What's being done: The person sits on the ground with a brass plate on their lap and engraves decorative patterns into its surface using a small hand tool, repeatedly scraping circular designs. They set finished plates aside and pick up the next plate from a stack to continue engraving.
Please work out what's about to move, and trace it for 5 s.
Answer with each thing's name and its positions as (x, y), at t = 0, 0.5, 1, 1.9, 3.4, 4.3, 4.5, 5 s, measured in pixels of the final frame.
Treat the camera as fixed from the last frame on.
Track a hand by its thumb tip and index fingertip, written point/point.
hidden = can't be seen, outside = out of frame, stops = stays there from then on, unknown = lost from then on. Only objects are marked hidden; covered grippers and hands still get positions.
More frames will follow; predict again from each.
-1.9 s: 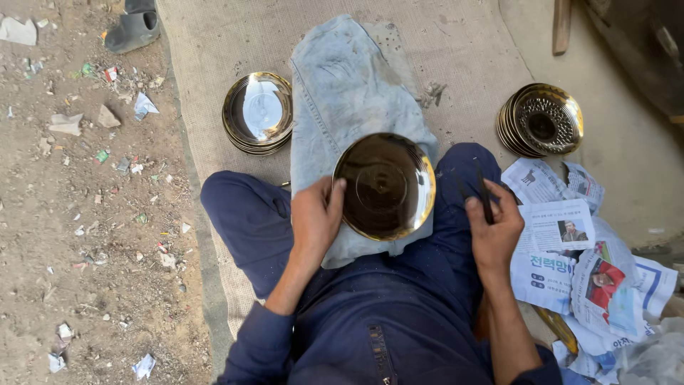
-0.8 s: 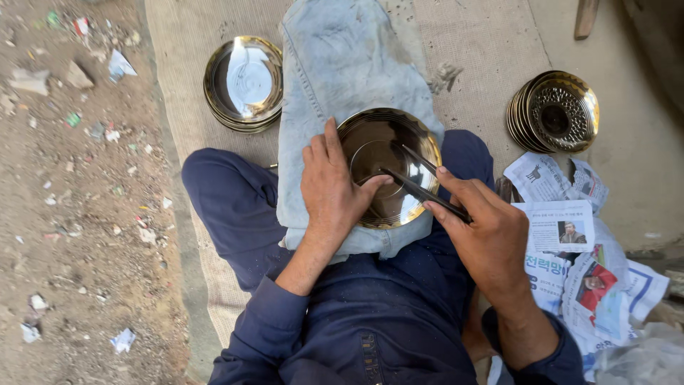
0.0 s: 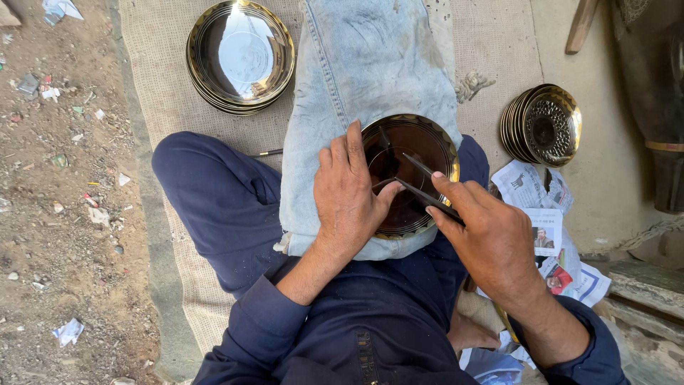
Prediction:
metal divider compass tool: (432, 192) (420, 170) hidden hidden hidden hidden hidden (409, 164)
left hand: (399, 189)/(354, 122) (401, 189)/(378, 124) (423, 192)/(413, 186) (423, 180)/(407, 183) (412, 210)/(423, 184) (428, 177)/(420, 176) (432, 175)/(422, 176) (360, 179)/(334, 139)
right hand: (429, 214)/(437, 172) (417, 190)/(429, 156) (402, 178)/(437, 191) (400, 174)/(430, 176) (399, 205)/(416, 209) (404, 176)/(429, 179) (403, 175)/(427, 176) (412, 161)/(422, 153)

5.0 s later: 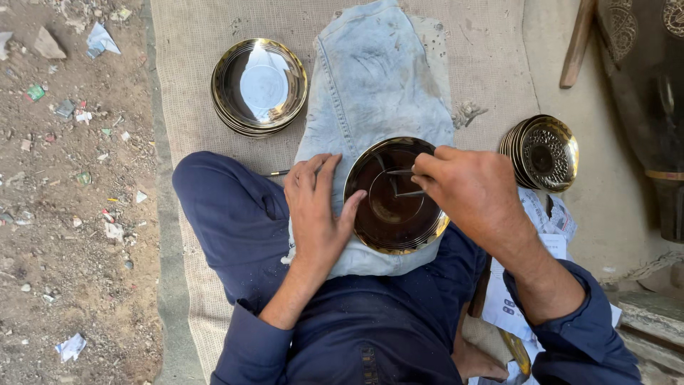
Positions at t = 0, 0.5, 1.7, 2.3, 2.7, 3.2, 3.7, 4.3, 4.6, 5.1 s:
metal divider compass tool: (409, 183) (398, 184) (403, 185) (397, 172) (403, 180) (407, 183) (408, 186) (408, 190) stops
left hand: (364, 197)/(342, 159) (356, 192)/(345, 172) (391, 185)/(375, 137) (388, 178)/(376, 152) (393, 196)/(380, 138) (388, 197)/(377, 140) (391, 143)/(369, 151) (348, 204)/(338, 220) (389, 151)/(368, 156) (354, 185)/(336, 195)
right hand: (413, 180)/(422, 173) (398, 180)/(412, 174) (413, 188)/(425, 185) (422, 183)/(422, 181) (410, 181)/(425, 179) (413, 177)/(430, 169) (425, 202)/(393, 186) (419, 212)/(406, 176) (422, 203)/(417, 184) (413, 212)/(420, 192)

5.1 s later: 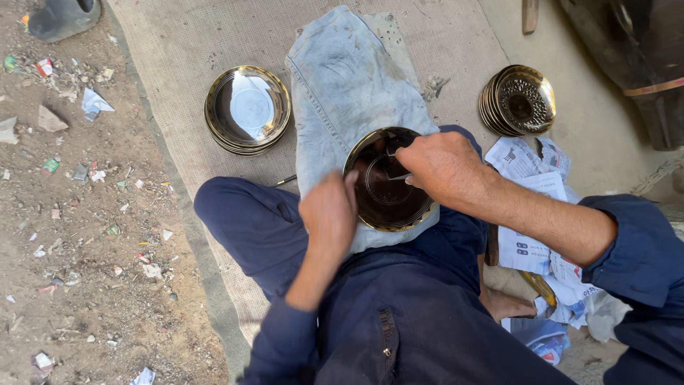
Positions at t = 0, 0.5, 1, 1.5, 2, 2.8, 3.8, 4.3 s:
dark brass plate: (390, 179) (392, 180) (394, 184) (415, 187) (406, 177) (448, 74) stops
dark brass plate: (248, 107) (248, 107) (248, 107) (248, 107) (248, 107) (248, 107) (349, 152) (397, 165)
metal divider compass tool: (399, 168) (403, 170) (406, 176) (463, 207) (433, 162) (484, 99) (477, 145) (420, 165)
left hand: (354, 173)/(341, 186) (354, 198)/(350, 212) (352, 183)/(345, 199) (392, 234)/(410, 219) (588, 345)/(578, 322) (261, 175)/(238, 167) (296, 147)/(296, 151) (394, 177)/(347, 129)
right hand: (410, 183)/(411, 165) (409, 185)/(418, 168) (411, 190)/(417, 168) (440, 205)/(448, 191) (421, 167)/(421, 167) (466, 90)/(471, 85) (465, 157)/(483, 135) (426, 185)/(422, 154)

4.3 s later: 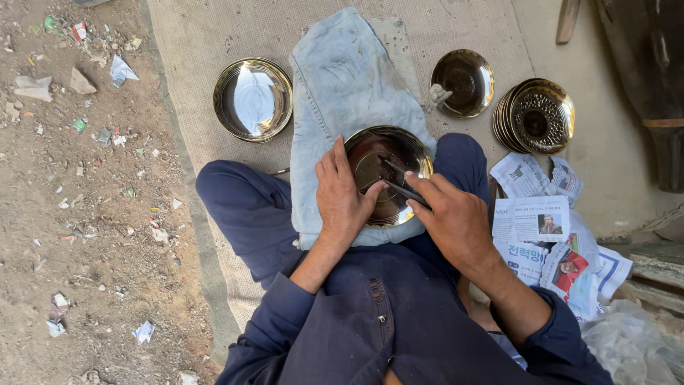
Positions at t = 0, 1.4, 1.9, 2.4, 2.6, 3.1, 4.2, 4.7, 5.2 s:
metal divider compass tool: (404, 183) (390, 181) stops
left hand: (383, 188)/(339, 137) (381, 187)/(340, 137) (381, 187)/(340, 138) (382, 187)/(340, 139) (382, 187)/(341, 139) (382, 187)/(341, 139) (335, 193)/(330, 206) (353, 150)/(339, 159) (373, 140)/(359, 142)
right hand: (407, 204)/(408, 172) (399, 205)/(400, 176) (401, 205)/(398, 175) (399, 206)/(398, 176) (401, 206)/(400, 175) (400, 207)/(401, 177) (397, 194)/(393, 164) (396, 195)/(396, 169) (395, 198)/(397, 169)

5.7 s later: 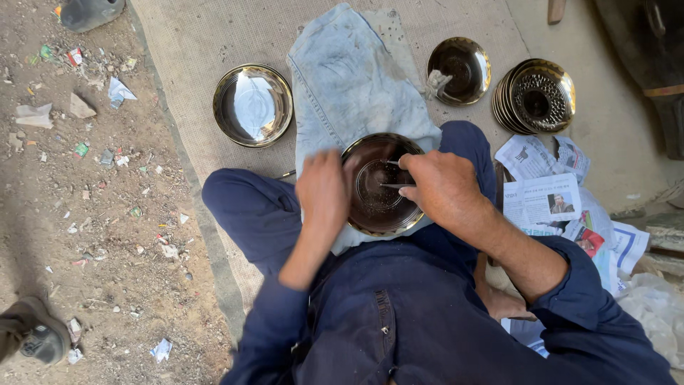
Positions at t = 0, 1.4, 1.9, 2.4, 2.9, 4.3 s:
dark brass plate: (385, 184) (413, 179) (461, 68) stops
dark brass plate: (252, 105) (252, 105) (252, 105) (250, 101) (244, 126) (403, 162)
metal divider compass tool: (395, 175) (468, 170) (496, 104) (483, 162) (483, 156) (418, 167)
left hand: (354, 161)/(339, 164) (386, 192)/(391, 189) (279, 206)/(260, 193) (240, 118)/(234, 136) (179, 143)/(197, 149) (399, 172)/(358, 123)
right hand: (403, 194)/(404, 165) (452, 173)/(456, 169) (476, 103)/(490, 100) (466, 161)/(479, 159) (467, 156)/(477, 150) (425, 188)/(423, 155)

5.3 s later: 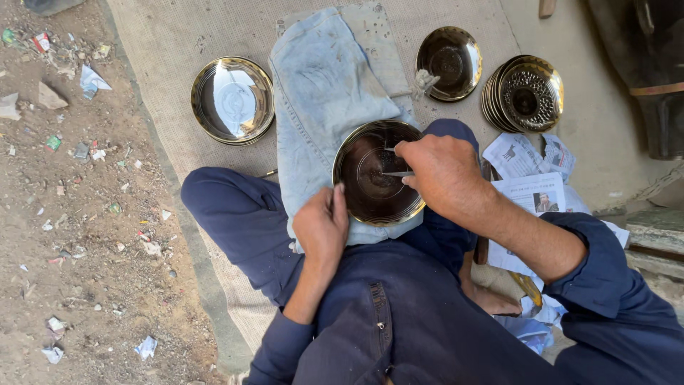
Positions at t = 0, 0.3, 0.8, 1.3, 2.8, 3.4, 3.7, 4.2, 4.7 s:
dark brass plate: (382, 172) (380, 173) (377, 176) (381, 178) (441, 131) (451, 59) stops
metal divider compass tool: (397, 165) (392, 165) (393, 168) (396, 171) (507, 128) (485, 132) (469, 153) (462, 144) (462, 142)
left hand: (341, 184)/(336, 202) (364, 133)/(345, 136) (341, 188)/(329, 201) (340, 192)/(333, 208) (293, 206)/(289, 194) (450, 290)/(438, 281) (462, 307)/(439, 307) (448, 294)/(444, 291) (441, 296)/(440, 291)
right hand: (405, 181)/(401, 154) (403, 183)/(403, 160) (401, 186)/(397, 158) (403, 188)/(401, 158) (480, 134)/(482, 128) (470, 126)/(476, 122) (458, 155)/(470, 149) (453, 144)/(464, 138) (453, 144)/(463, 138)

